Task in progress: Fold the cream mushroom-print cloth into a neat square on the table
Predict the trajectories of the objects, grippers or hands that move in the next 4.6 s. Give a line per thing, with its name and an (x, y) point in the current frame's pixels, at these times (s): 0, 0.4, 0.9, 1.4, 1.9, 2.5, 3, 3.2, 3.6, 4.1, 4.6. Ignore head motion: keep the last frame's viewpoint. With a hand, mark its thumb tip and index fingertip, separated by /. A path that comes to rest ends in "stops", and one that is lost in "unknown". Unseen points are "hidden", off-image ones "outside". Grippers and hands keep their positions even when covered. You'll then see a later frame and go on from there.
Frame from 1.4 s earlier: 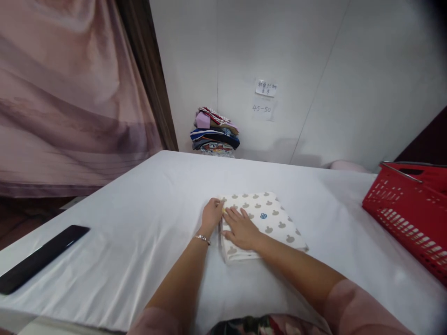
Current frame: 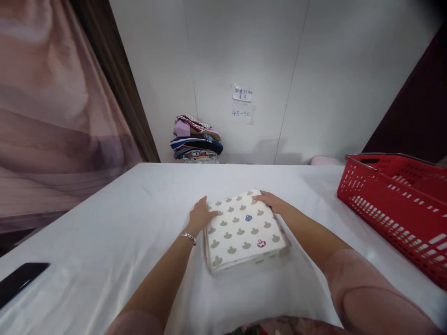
cream mushroom-print cloth: (244, 228) (247, 234) (241, 168) (235, 212) (235, 212) (233, 215) stops
left hand: (215, 211)/(207, 197) (216, 212)/(225, 194) (205, 165)/(206, 159) (217, 243)/(221, 230) (211, 232)/(221, 227) (207, 248)/(218, 237) (204, 217)/(206, 217) (200, 210)/(203, 210) (208, 198)/(205, 205) (206, 195)/(206, 200) (206, 195)/(206, 199)
right hand: (252, 198)/(251, 193) (258, 213)/(252, 181) (270, 173)/(270, 148) (272, 229)/(260, 221) (266, 228)/(256, 223) (267, 232)/(259, 225) (245, 240)/(239, 222) (243, 246)/(237, 226) (209, 252)/(204, 231) (207, 258)/(200, 236) (207, 256)/(198, 241)

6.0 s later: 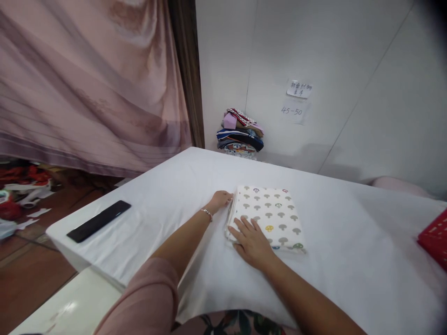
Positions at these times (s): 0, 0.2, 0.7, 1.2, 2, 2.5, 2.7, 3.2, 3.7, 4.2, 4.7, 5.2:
left hand: (234, 194)/(232, 200) (236, 202)/(231, 207) (238, 201)/(235, 205) (241, 193)/(237, 196) (259, 202)/(259, 192) (259, 201)/(259, 192) (261, 201)/(259, 192) (266, 208)/(264, 200) (268, 224)/(268, 211) (268, 225)/(268, 213) (270, 226)/(268, 213) (270, 226)/(270, 210)
right hand: (235, 244)/(229, 228) (235, 244)/(229, 228) (235, 244)/(228, 228) (235, 244)/(229, 227) (234, 247)/(229, 227) (269, 208)/(271, 198) (269, 210)/(271, 200) (267, 189)/(265, 190) (255, 189)/(257, 190) (244, 187)/(249, 191) (239, 185)/(245, 192) (233, 185)/(240, 190)

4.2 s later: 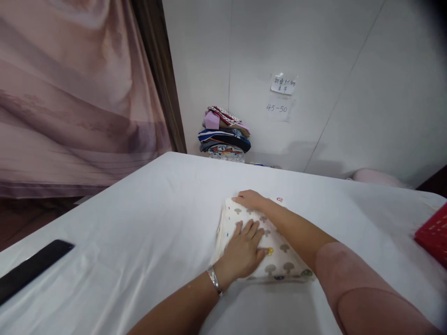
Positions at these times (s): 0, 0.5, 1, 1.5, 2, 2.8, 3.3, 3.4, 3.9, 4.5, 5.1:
cream mushroom-print cloth: (262, 237) (261, 239) (260, 238) (261, 237) (260, 236) (265, 235) (274, 241) (277, 242) (277, 241) (275, 245) (276, 248)
left hand: (268, 250)/(265, 231) (269, 252)/(265, 232) (270, 251)/(267, 228) (268, 251)/(264, 231) (267, 251)/(265, 232) (253, 233)/(256, 227) (259, 283)/(259, 253) (262, 286)/(263, 256) (246, 278)/(262, 267) (240, 260)/(241, 255) (243, 268)/(242, 275)
right hand: (234, 199)/(240, 203) (228, 197)/(236, 204) (221, 198)/(229, 201) (251, 197)/(257, 201) (245, 207)/(244, 196) (291, 236)/(292, 223) (314, 251)/(311, 236) (322, 252)/(317, 241) (328, 275)/(320, 250) (327, 275)/(318, 254) (243, 248)/(247, 255)

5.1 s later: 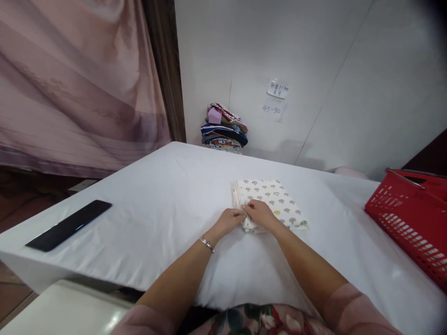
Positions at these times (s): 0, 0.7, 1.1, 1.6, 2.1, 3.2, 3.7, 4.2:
left hand: (245, 217)/(244, 222) (244, 212)/(246, 217) (243, 211)/(245, 213) (246, 212)/(246, 213) (243, 211)/(241, 215) (242, 189)/(238, 197) (238, 183)/(235, 189) (237, 181)/(234, 184)
right hand: (244, 207)/(247, 212) (245, 208)/(248, 214) (246, 207)/(251, 215) (246, 206)/(250, 214) (248, 206)/(250, 214) (266, 214)/(264, 207) stops

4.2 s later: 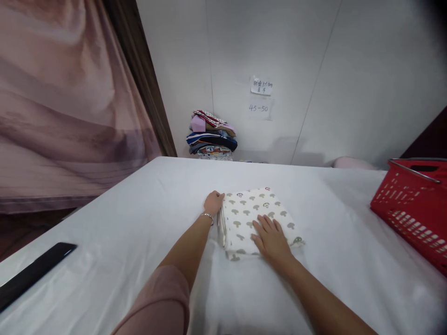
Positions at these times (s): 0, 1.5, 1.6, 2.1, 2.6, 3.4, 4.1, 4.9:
cream mushroom-print cloth: (257, 221) (272, 211) stops
left hand: (224, 194)/(222, 198) (248, 231)/(248, 219) (249, 230)/(249, 220) (250, 228)/(250, 221) (251, 231)/(251, 221) (249, 226)/(251, 222) stops
right hand: (255, 235)/(253, 223) (316, 228)/(311, 223) (315, 236)/(311, 228) (310, 242)/(305, 232) (312, 237)/(309, 233) (314, 239)/(309, 235) (307, 240)/(306, 235) (306, 244)/(307, 234)

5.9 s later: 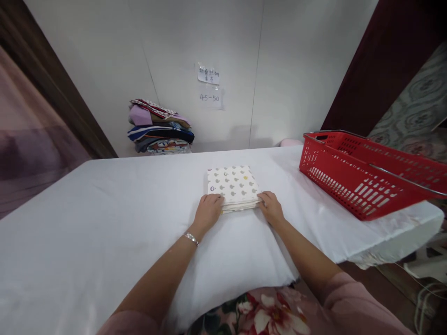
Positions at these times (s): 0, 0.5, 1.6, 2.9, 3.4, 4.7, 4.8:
left hand: (219, 205)/(226, 201) (223, 205)/(226, 201) (231, 201)/(231, 204) (231, 200)/(231, 203) (233, 204)/(237, 203) stops
right hand: (262, 202)/(256, 196) (263, 202)/(257, 197) (253, 200)/(250, 200) stops

